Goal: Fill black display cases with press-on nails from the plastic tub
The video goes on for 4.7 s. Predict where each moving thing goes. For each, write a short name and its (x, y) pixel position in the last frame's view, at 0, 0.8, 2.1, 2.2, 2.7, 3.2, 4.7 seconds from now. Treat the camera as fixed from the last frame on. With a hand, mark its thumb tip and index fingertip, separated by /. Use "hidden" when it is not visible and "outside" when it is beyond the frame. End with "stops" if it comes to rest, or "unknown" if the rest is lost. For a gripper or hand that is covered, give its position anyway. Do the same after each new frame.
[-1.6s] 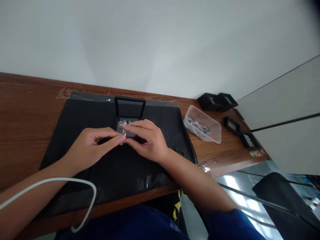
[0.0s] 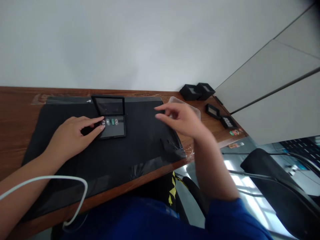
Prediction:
right hand: (156, 116)/(154, 112) (183, 125)/(176, 123) (179, 109)/(187, 114) (179, 111)/(187, 116) (179, 110)/(188, 113) (185, 103)/(190, 112) (178, 114)/(182, 112)

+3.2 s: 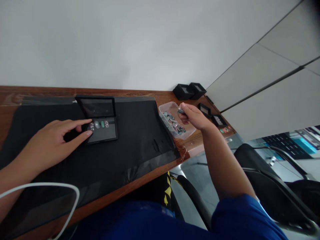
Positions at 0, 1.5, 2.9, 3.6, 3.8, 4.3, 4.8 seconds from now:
silver-grey press-on nail: (181, 111) (176, 111) (112, 123) stops
right hand: (178, 103)/(183, 111) (171, 114)/(176, 111) (111, 124)/(114, 126) (109, 127)/(111, 121) (110, 126)/(112, 118) (112, 125)/(109, 117) (113, 128)/(111, 120)

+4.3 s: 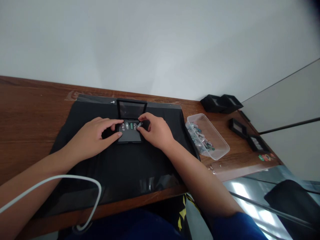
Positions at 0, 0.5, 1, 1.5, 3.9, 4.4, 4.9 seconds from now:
left hand: (121, 132)/(123, 123) (122, 132)/(124, 123) (121, 132)/(124, 124) (122, 132)/(123, 123) (124, 129)/(124, 124) (123, 130)/(122, 121) (121, 129)/(117, 119)

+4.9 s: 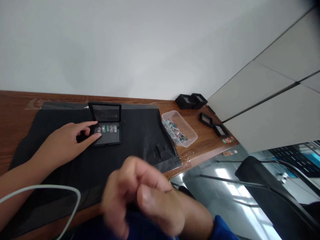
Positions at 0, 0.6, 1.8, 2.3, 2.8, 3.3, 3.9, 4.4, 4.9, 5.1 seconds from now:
jeweled press-on nail: hidden hidden hidden hidden (175, 116) (144, 125) (103, 134) (102, 131) stops
dark green press-on nail: hidden hidden hidden hidden hidden (145, 127) (105, 136) (110, 139) (112, 137) (112, 136)
right hand: (132, 221)/(128, 213) (211, 134)/(213, 139) (172, 124)/(168, 119) (173, 124)/(167, 119) (173, 120)/(176, 113) (142, 131)/(146, 121) (98, 146)/(107, 132) (108, 142)/(110, 130) (107, 138)/(113, 128) (108, 139)/(114, 129)

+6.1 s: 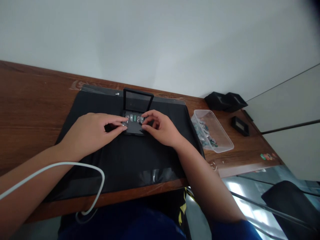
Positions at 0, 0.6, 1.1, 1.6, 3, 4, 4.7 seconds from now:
dark green press-on nail: (141, 126) (145, 134) (143, 134) (137, 129) (136, 129) (131, 130) (132, 129)
left hand: (124, 127)/(127, 122) (124, 126)/(124, 129) (126, 126)/(122, 128) (130, 128)/(121, 129) (128, 128)/(123, 130) stops
right hand: (142, 127)/(141, 119) (144, 139)/(141, 125) (147, 136)/(139, 127) (143, 130)/(134, 122) (142, 131)/(136, 123) (135, 136)/(128, 125) (147, 135)/(132, 126)

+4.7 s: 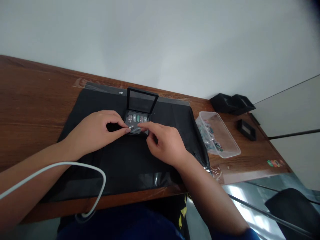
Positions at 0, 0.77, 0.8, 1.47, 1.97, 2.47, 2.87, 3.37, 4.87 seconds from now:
grey-blue press-on nail: hidden hidden hidden hidden hidden hidden (205, 126) (210, 127) (141, 133)
left hand: (130, 128)/(125, 131) (131, 130)/(126, 134) (131, 130)/(127, 133) (128, 129)/(130, 118) (129, 130)/(129, 116) (131, 126)/(130, 113) (131, 125)/(129, 116) (130, 122)/(127, 115) (138, 134)/(136, 137)
right hand: (149, 136)/(134, 126) (145, 136)/(131, 127) (145, 136)/(131, 128) (161, 128)/(158, 123) (214, 130)/(216, 126) (205, 131)/(202, 126) (208, 130)/(206, 125) (213, 132)/(211, 124) (146, 130)/(139, 132)

